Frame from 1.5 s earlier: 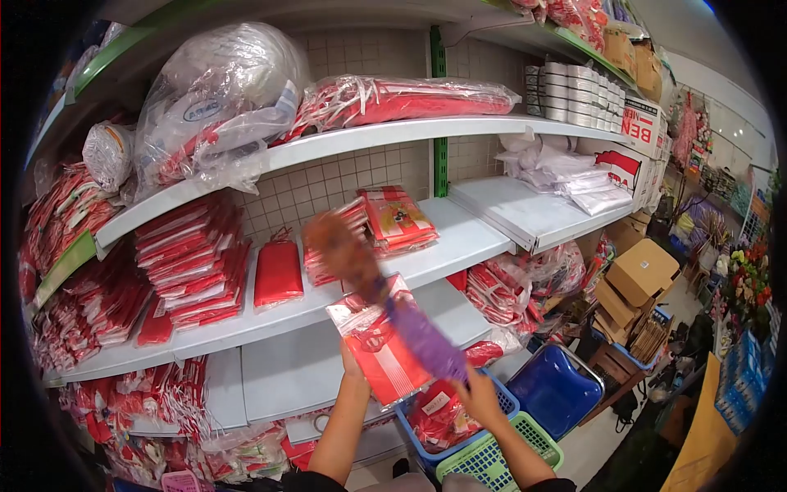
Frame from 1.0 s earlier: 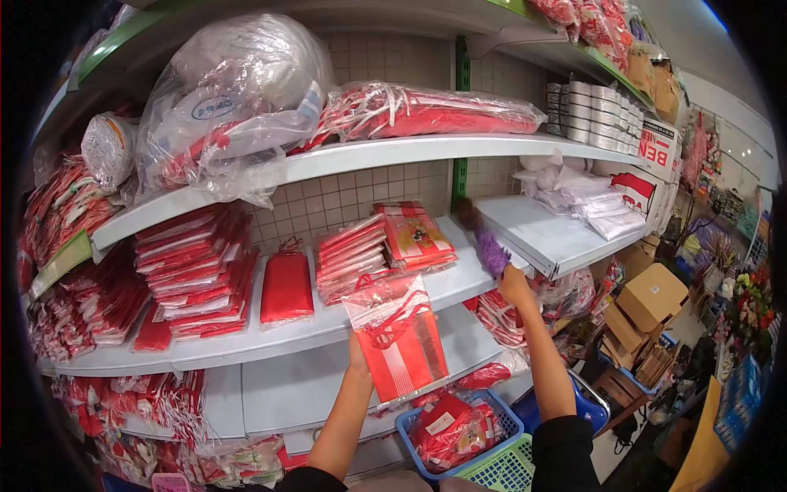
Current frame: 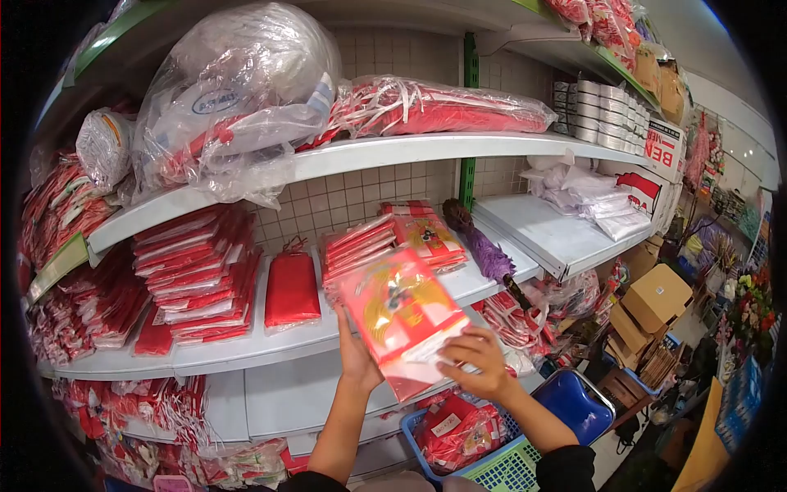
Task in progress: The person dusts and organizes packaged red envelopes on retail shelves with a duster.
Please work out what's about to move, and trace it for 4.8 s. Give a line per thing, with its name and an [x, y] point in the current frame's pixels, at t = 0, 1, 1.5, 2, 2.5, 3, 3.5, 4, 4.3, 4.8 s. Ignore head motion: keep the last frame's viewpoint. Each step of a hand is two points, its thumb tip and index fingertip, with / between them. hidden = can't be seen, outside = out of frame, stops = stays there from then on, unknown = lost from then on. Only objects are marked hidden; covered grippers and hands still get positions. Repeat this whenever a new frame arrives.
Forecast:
red packet with gold emblem and white flap: [403, 320] [448, 231] [417, 224] stops
red packet with gold emblem and price label: hidden hidden hidden hidden hidden [483, 432] [483, 432] [487, 431] [497, 419] [470, 397]
left hand: [340, 306]/[396, 298] [425, 273]/[414, 247] [441, 293]/[424, 254] [442, 297]/[426, 255] [468, 368]/[470, 342] [466, 455]/[470, 438] [455, 462]/[462, 446] [457, 458]/[461, 442] [470, 443]/[468, 427] [453, 395]/[477, 391]
right hand: [454, 365]/[447, 361] [477, 253]/[485, 228] [440, 238]/[442, 220] [442, 257]/[447, 239] [486, 365]/[491, 353] [478, 461]/[477, 453] [462, 464]/[468, 452] [498, 443]/[498, 437] [514, 429]/[516, 422] [499, 423]/[490, 414]

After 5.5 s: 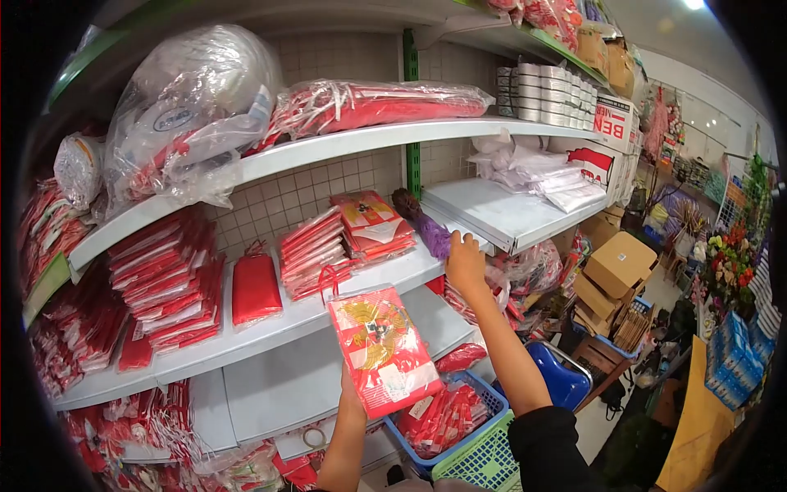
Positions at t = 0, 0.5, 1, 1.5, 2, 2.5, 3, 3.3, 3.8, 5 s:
purple and brown feather duster: [434, 235] [436, 279] [393, 364] [407, 364] [418, 383] [384, 414] [439, 380] [443, 365] [510, 352] [414, 391]
red packet with gold emblem and price label: [382, 351] [362, 338] [401, 350] [392, 374] [368, 366] [379, 355] [372, 367] [389, 376] [414, 379] [412, 367]
left hand: [345, 349]/[369, 338] [329, 341]/[350, 330] [364, 348]/[386, 340] [366, 372]/[390, 364] [343, 370]/[362, 352] [338, 382]/[354, 360] [350, 380]/[373, 361] [361, 380]/[388, 362] [364, 375]/[400, 356] [369, 380]/[389, 366]
right hand: [452, 256]/[457, 236] [446, 344]/[453, 343] [442, 426]/[448, 414] [450, 441]/[456, 441] [457, 460]/[460, 453] [454, 458]/[454, 452] [471, 458]/[473, 454] [477, 447]/[479, 449] [493, 425]/[496, 426] [464, 455]/[471, 443]

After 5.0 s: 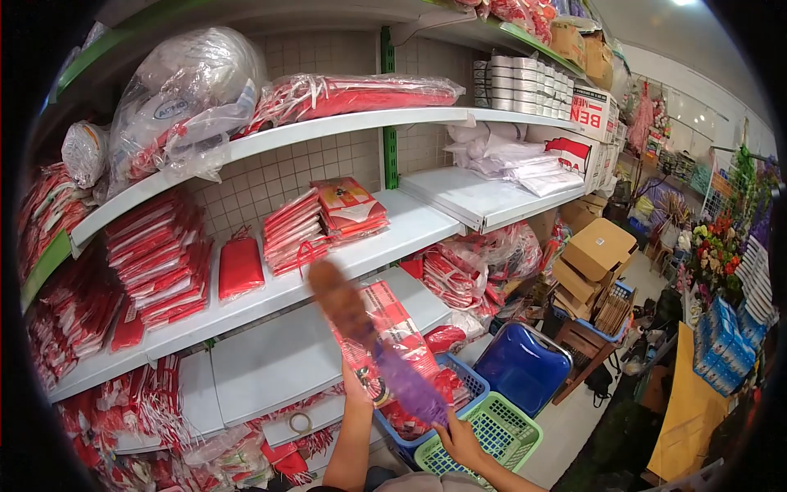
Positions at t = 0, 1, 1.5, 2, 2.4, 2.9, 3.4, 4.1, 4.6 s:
purple and brown feather duster: [386, 359] [384, 371] [409, 326] [450, 192] stops
red packet with gold emblem and price label: [385, 338] [377, 319] [358, 318] [378, 278] [394, 266] [401, 225] [412, 222] [402, 209] [401, 210]
left hand: [342, 347]/[362, 334] [333, 334]/[354, 321] [332, 314]/[352, 302] [346, 265]/[366, 255] [365, 246]/[385, 241] [379, 212]/[411, 212] [422, 245]/[417, 227] [412, 240]/[400, 225] unknown
right hand: [437, 424]/[443, 412] [450, 423]/[453, 404] [444, 398]/[448, 384] [471, 240]/[477, 222] [461, 210]/[467, 198] [411, 240]/[416, 214] [435, 202]/[431, 197] [407, 227]/[406, 215] [406, 228]/[403, 214]

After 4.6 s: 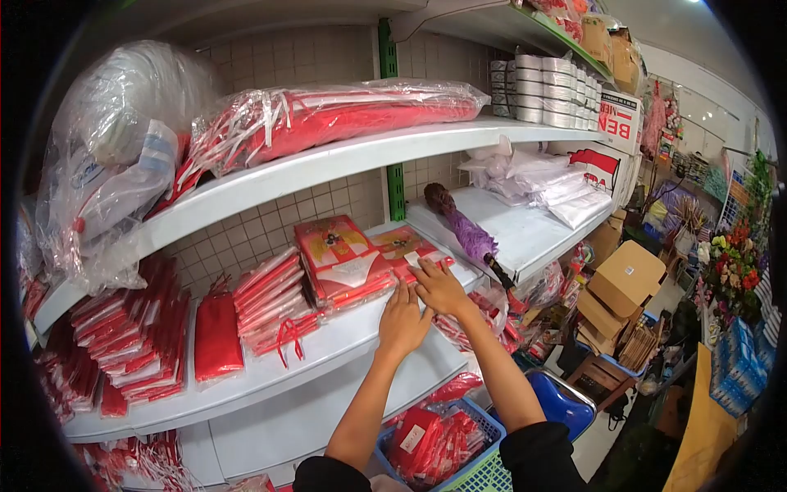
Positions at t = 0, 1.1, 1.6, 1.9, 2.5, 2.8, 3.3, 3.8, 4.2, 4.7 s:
purple and brown feather duster: [469, 234] [469, 234] [469, 234] [469, 234] [469, 234] [469, 234] [469, 234] [469, 234] [468, 237] [383, 405]
red striped packet with gold emblem and price label: hidden hidden hidden [427, 453] [440, 449] [468, 437] [460, 428] [410, 387] [381, 385] [374, 380]
plain red packet with white label: [413, 439] [413, 439] [412, 433] [410, 434] [412, 439] [417, 440] [417, 447] [416, 460] [416, 460] hidden
right hand: [417, 287]/[413, 266] [448, 477]/[450, 463] [437, 474]/[441, 466] [429, 456]/[431, 451] [437, 446]/[439, 445] [490, 433]/[491, 432] [491, 413]/[489, 406] [489, 323]/[500, 298] [477, 267]/[483, 261] [436, 469]/[438, 461]

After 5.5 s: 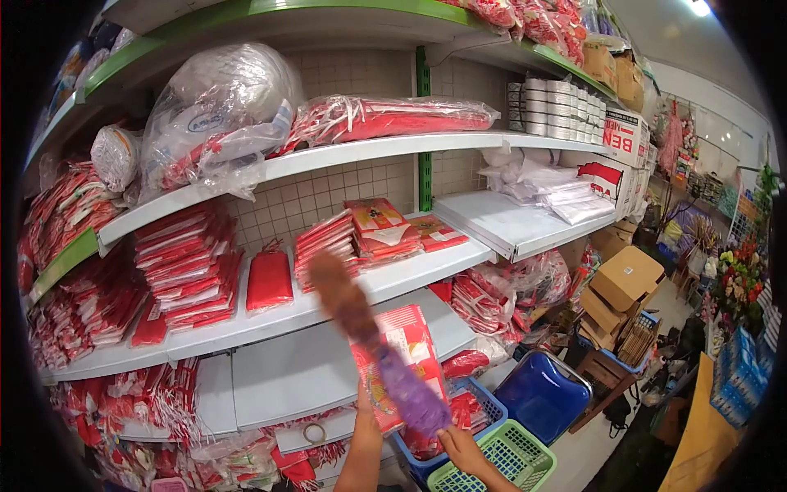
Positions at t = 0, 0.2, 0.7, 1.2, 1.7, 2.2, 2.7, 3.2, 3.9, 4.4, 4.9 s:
purple and brown feather duster: [389, 360] [426, 343] [363, 397] [408, 365] [373, 366] [394, 379] [375, 364] [371, 396] [448, 299] [385, 327] [375, 372]
red striped packet with gold emblem and price label: [403, 359] [377, 371] [374, 351] [354, 364] [378, 360] [347, 365] [385, 355] [377, 353] [413, 393] [417, 383] [398, 377]
left hand: [362, 368]/[388, 358] [350, 368]/[379, 360] [328, 369]/[347, 356] [328, 365]/[356, 346] [340, 368]/[367, 355] [321, 364]/[346, 352] [347, 364]/[369, 355] [332, 367]/[357, 355] [384, 367]/[399, 366] [386, 371]/[404, 363] [353, 367]/[377, 355]
right hand: [442, 428]/[447, 437] [438, 429]/[441, 441] [429, 448]/[435, 451] [436, 448]/[442, 454] [430, 434]/[438, 439] [437, 449]/[444, 454] [433, 435]/[442, 438] [439, 447]/[448, 446] [442, 388]/[437, 382] [411, 422]/[421, 415] [445, 432]/[457, 431]

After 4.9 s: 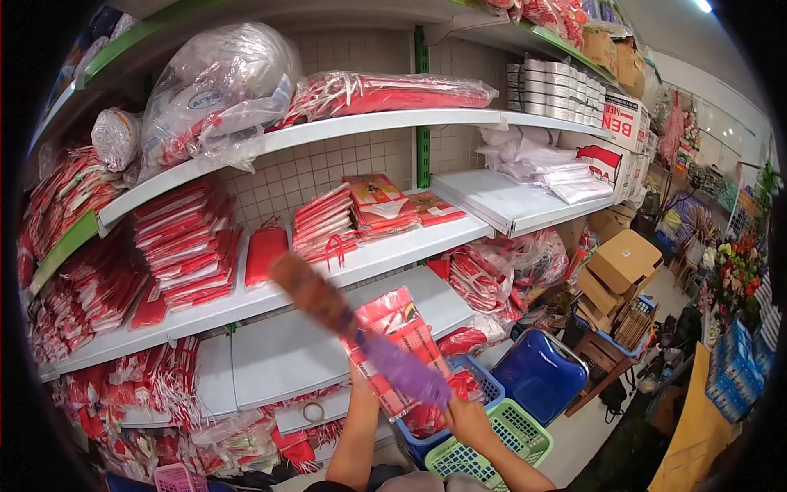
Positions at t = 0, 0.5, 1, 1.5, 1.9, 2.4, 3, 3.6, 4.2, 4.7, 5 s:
purple and brown feather duster: [373, 344] [410, 333] [378, 362] [404, 309] [364, 345] [426, 252] [469, 186] [456, 188] stops
red striped packet with gold emblem and price label: [396, 349] [362, 338] [383, 322] [385, 342] [381, 319] [389, 285] [394, 271] [404, 256] [446, 246] [453, 206] [428, 198]
left hand: [351, 338]/[374, 326] [322, 332]/[346, 314] [329, 326]/[351, 312] [344, 331]/[364, 323] [334, 321]/[352, 311] [354, 270]/[374, 261] [362, 253]/[385, 250] [396, 241]/[417, 238] [388, 238]/[389, 231] [421, 211]/[411, 199] [441, 228]/[422, 209]
right hand: [442, 406]/[454, 406] [444, 414]/[451, 408] [452, 412]/[461, 415] [445, 397]/[453, 396] [438, 396]/[447, 394] [460, 326]/[468, 326] [489, 213]/[491, 208] [424, 249]/[422, 241] [485, 248]/[472, 242] [470, 226]/[489, 206] [441, 206]/[454, 186]

